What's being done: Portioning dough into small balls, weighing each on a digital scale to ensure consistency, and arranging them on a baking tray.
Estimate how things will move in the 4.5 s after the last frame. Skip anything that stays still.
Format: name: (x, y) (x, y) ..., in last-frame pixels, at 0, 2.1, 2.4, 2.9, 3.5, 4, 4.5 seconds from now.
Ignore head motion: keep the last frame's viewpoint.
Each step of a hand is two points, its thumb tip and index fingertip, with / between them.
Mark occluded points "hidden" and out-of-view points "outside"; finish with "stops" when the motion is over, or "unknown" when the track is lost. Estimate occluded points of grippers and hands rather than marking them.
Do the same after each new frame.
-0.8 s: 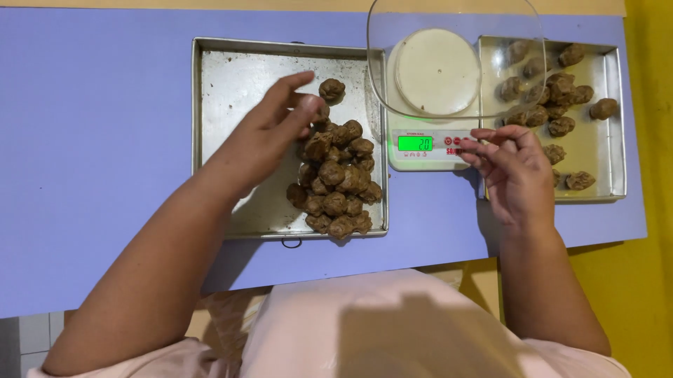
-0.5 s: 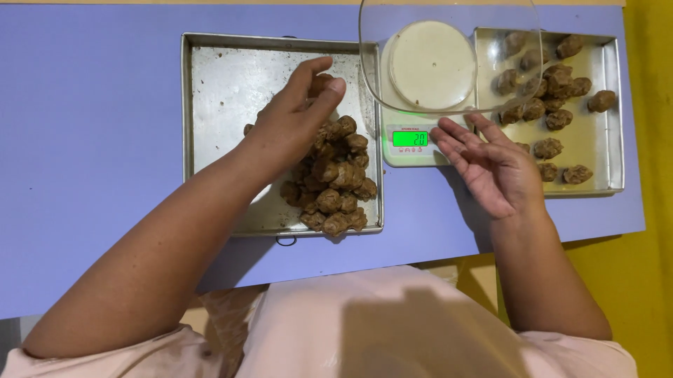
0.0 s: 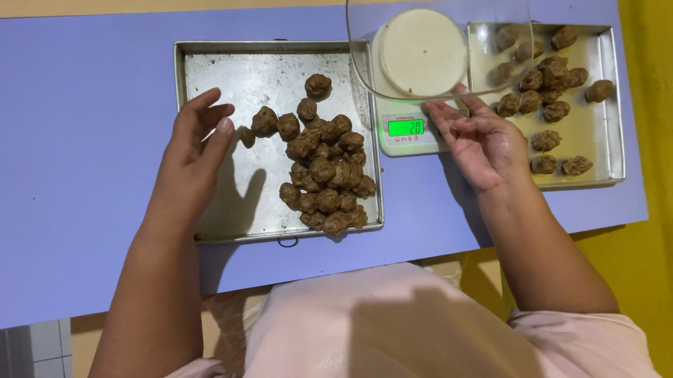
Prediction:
digital scale with clear bowl: (423, 73) outside outside outside outside outside hidden
smaller gold-tinted metal tray: (545, 105) (545, 105) (545, 105) (545, 105) (545, 105) (505, 116) (458, 130)
left hand: (225, 124)/(218, 94) (180, 145)/(173, 122) (184, 145)/(180, 119) (186, 145)/(183, 118) (184, 139)/(179, 119) (184, 141)/(177, 118) (182, 142)/(183, 111)
right hand: (462, 132)/(457, 88) outside (450, 36)/(436, 7) (405, 6)/outside (452, 64)/(454, 47) (437, 138)/(447, 113) (458, 94)/(470, 55)

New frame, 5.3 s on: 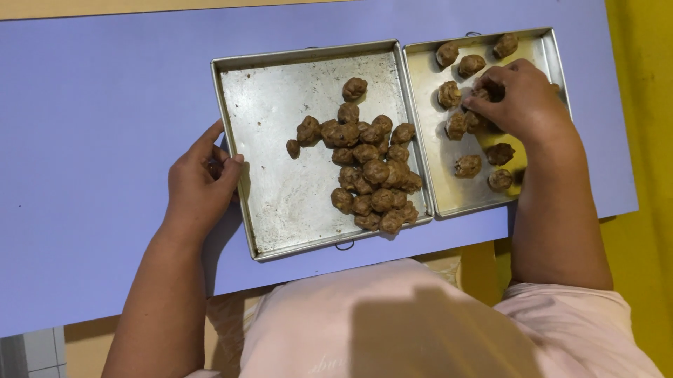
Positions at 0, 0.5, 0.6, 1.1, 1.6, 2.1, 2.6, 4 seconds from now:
clump of brown dough balls: (489, 96) (421, 96) (356, 130) (316, 160) stops
handful of brown dough balls: (466, 66) (466, 66) (466, 66) (466, 66) (465, 62) (445, 65) (452, 59) (308, 89)
group of brown dough balls: (487, 150) (487, 150) (487, 150) (487, 150) (487, 150) (487, 150) (487, 150) (473, 140)
left hand: (236, 161)/(224, 121) (236, 158)/(224, 120) (234, 159)/(224, 120) (226, 155)/(214, 117) (238, 145)/(207, 92) (267, 97)/(245, 51) (247, 80)/(241, 43) (262, 85)/(268, 62)
right hand: (466, 98)/(483, 86) (399, 107)/(402, 83) (342, 161)/(336, 128) (499, 52)/(509, 36) (459, 71)/(463, 46) (433, 100)/(430, 55) (439, 75)/(437, 52) (451, 145)/(451, 107)

